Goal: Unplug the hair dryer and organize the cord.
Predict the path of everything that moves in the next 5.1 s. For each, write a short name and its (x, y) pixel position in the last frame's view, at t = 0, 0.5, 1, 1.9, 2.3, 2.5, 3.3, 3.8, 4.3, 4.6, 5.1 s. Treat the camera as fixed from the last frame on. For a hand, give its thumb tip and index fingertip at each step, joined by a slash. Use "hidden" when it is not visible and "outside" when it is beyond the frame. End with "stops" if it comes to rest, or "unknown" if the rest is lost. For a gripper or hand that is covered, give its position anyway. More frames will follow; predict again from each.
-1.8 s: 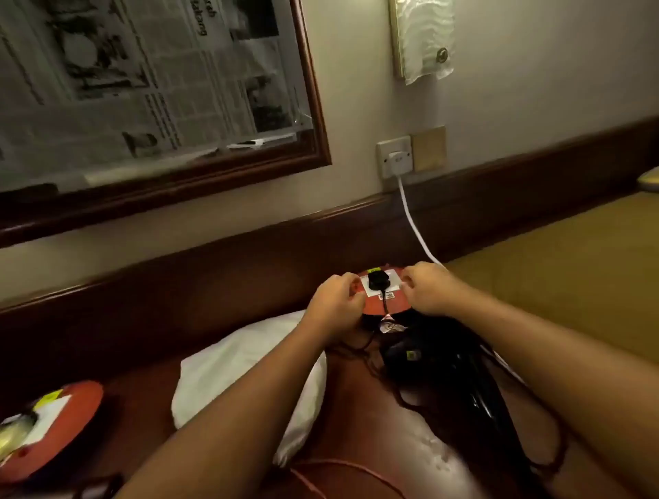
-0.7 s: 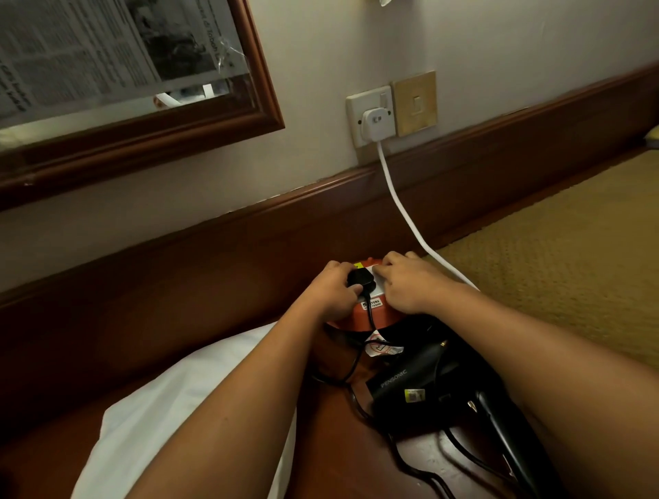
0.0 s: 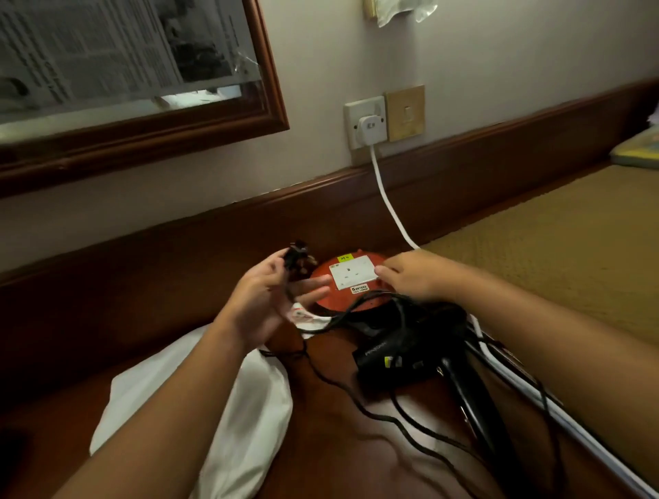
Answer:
black hair dryer with cord: (430, 348) (430, 348) (433, 349) (642, 345) outside outside outside outside outside outside outside
left hand: (287, 263)/(307, 253) (224, 335)/(243, 330) (355, 331)/(363, 301) (283, 453)/(294, 323) (393, 482)/(394, 448) (314, 409)/(316, 409) (247, 437)/(255, 440) outside (307, 470)/(330, 476) outside outside
right hand: (377, 268)/(385, 276) (503, 418)/(441, 403) (475, 452)/(431, 427) (511, 430)/(489, 387) (455, 413)/(437, 344) (459, 474)/(413, 401) outside/(360, 490) (440, 486)/(401, 403) outside outside/(392, 481) outside/(401, 435)

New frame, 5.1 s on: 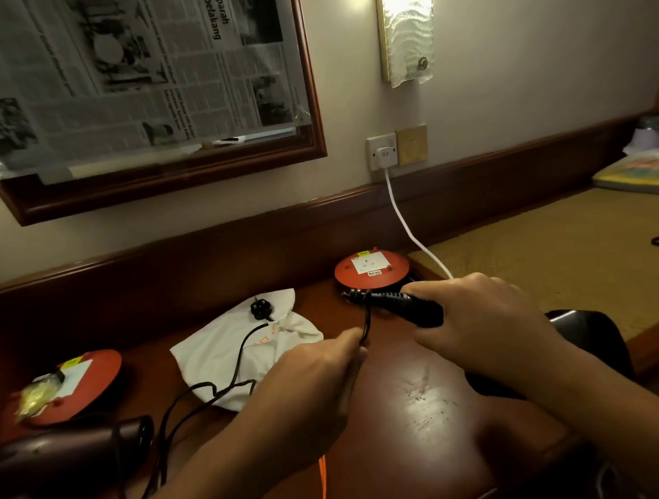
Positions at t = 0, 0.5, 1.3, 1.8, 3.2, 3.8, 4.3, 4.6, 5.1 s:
black hair dryer with cord: (571, 342) (601, 327) (588, 311) (560, 325) (587, 318) (598, 323) (586, 313) (604, 317) (576, 302)
left hand: (369, 346)/(376, 330) (331, 358)/(353, 351) (351, 264)/(347, 280) (365, 278)/(365, 295) (344, 299)/(356, 307) (383, 355)/(392, 335) (368, 313)/(380, 317) (386, 345)/(398, 314) (368, 313)/(384, 301)
right hand: (407, 325)/(396, 299) (438, 318)/(411, 284) (425, 311)/(409, 281) (414, 362)/(386, 331) (440, 365)/(404, 323) (431, 326)/(414, 297) (430, 357)/(395, 324) (433, 310)/(414, 284) (426, 358)/(403, 316)

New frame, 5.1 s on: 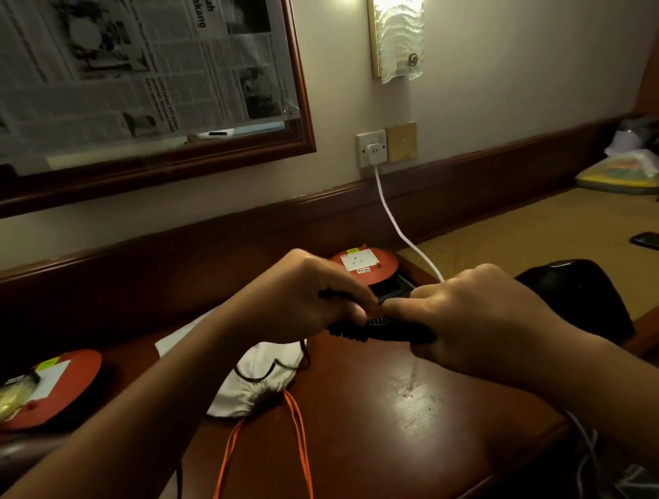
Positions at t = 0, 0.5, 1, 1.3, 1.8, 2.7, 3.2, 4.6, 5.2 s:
black hair dryer with cord: (561, 300) (524, 313) (537, 326) (538, 313) (550, 319) (536, 305) (506, 303) (489, 288) (492, 305)
left hand: (356, 312)/(372, 299) (363, 328)/(349, 342) (348, 332)/(343, 336) (336, 295)/(337, 297) (371, 340)/(387, 317) (362, 321)/(379, 292) (352, 290)/(354, 288) (342, 300)/(334, 309) (355, 298)/(341, 302)
right hand: (414, 358)/(391, 315) (396, 362)/(400, 327) (389, 328)/(393, 304) (387, 349)/(388, 319) (394, 297)/(408, 283) (393, 285)/(411, 269) (377, 336)/(374, 308) (388, 304)/(383, 293) (395, 297)/(379, 283)

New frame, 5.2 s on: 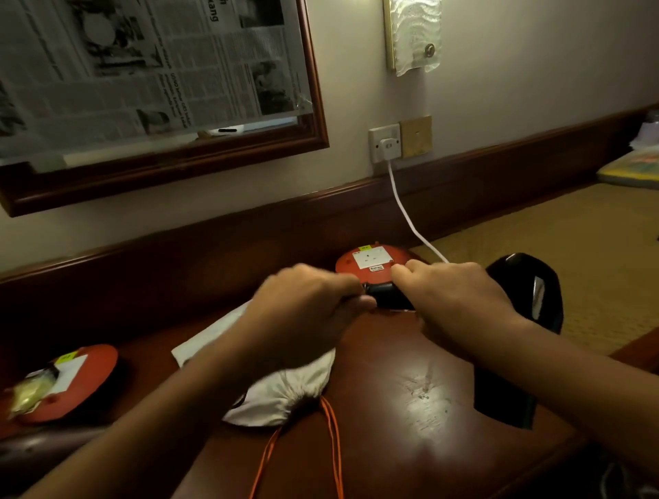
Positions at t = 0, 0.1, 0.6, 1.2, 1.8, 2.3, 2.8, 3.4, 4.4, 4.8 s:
black hair dryer with cord: (517, 307) (514, 304) (525, 287) (522, 287) (519, 287) (522, 291) (554, 267) (548, 273) (584, 284) (590, 287)
left hand: (374, 298)/(359, 301) (362, 279)/(357, 281) (373, 308)/(391, 312) (358, 276)/(358, 277) (370, 314)/(377, 331) (372, 272)/(367, 265) (394, 316)/(419, 282) (375, 248)/(375, 249) (395, 260)/(409, 262) (411, 289)/(427, 301)
right hand: (413, 296)/(397, 282) (404, 302)/(385, 289) (413, 286)/(408, 267) (411, 301)/(396, 287) (406, 305)/(399, 285) (400, 286)/(384, 277) (423, 257)/(421, 233) (416, 286)/(399, 271) (452, 277)/(441, 266) (462, 303)/(438, 275)

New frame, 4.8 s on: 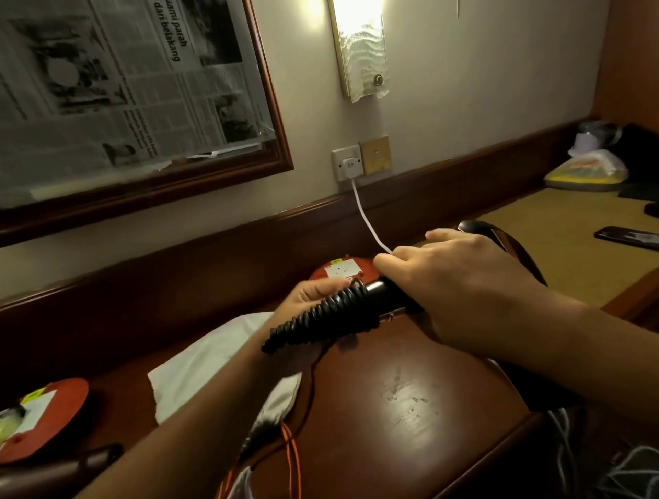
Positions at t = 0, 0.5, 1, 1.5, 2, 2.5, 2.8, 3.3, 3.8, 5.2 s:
black hair dryer with cord: (499, 283) (484, 311) (505, 296) (491, 318) (496, 323) (515, 318) (500, 329) (487, 334) (472, 352) (375, 340)
left hand: (358, 297)/(372, 305) (378, 328)/(375, 335) (368, 333)/(369, 336) (389, 357)/(387, 356) (348, 374)/(354, 356) (371, 333)/(382, 369) (409, 381)/(398, 384) (351, 356)/(354, 342) (351, 347)/(375, 342) (411, 414)/(380, 363)
right hand: (403, 305)/(380, 282) (398, 312)/(381, 298) (419, 340)/(399, 327) (397, 317)/(382, 301) (385, 362)/(370, 350) (413, 321)/(395, 293) (408, 331)/(396, 324) (381, 366)/(365, 356) (386, 343)/(383, 333) (392, 353)/(379, 347)

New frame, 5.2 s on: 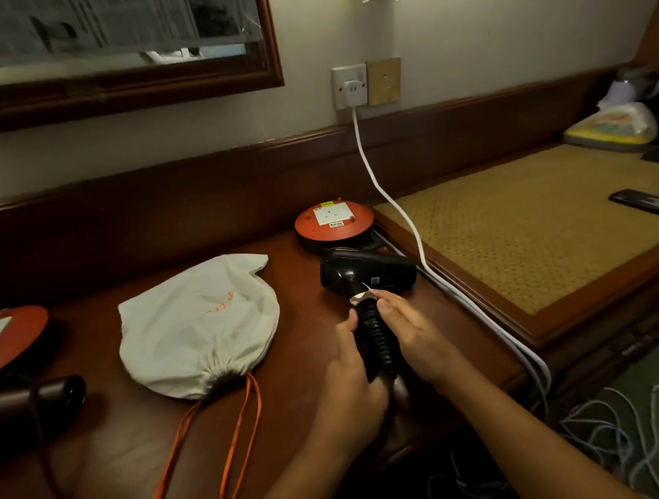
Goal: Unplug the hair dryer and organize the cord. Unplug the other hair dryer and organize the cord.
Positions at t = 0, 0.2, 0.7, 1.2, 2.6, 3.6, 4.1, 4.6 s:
black hair dryer with cord: (360, 288) (361, 287) (351, 277) stops
metallic brown hair dryer with cord: (21, 409) (21, 409) (21, 409) (21, 409) (21, 409) (147, 320) (224, 314) (231, 311)
left hand: (390, 366)/(363, 312) (386, 367)/(363, 316) (278, 345)/(268, 287) outside outside outside (83, 326)/(65, 311) (134, 351)/(161, 309)
right hand: (378, 303)/(364, 296) (381, 312)/(370, 295) (296, 313)/(284, 274) (13, 341)/(14, 314) outside (218, 329)/(215, 251) (268, 330)/(259, 267) (197, 381)/(194, 361)

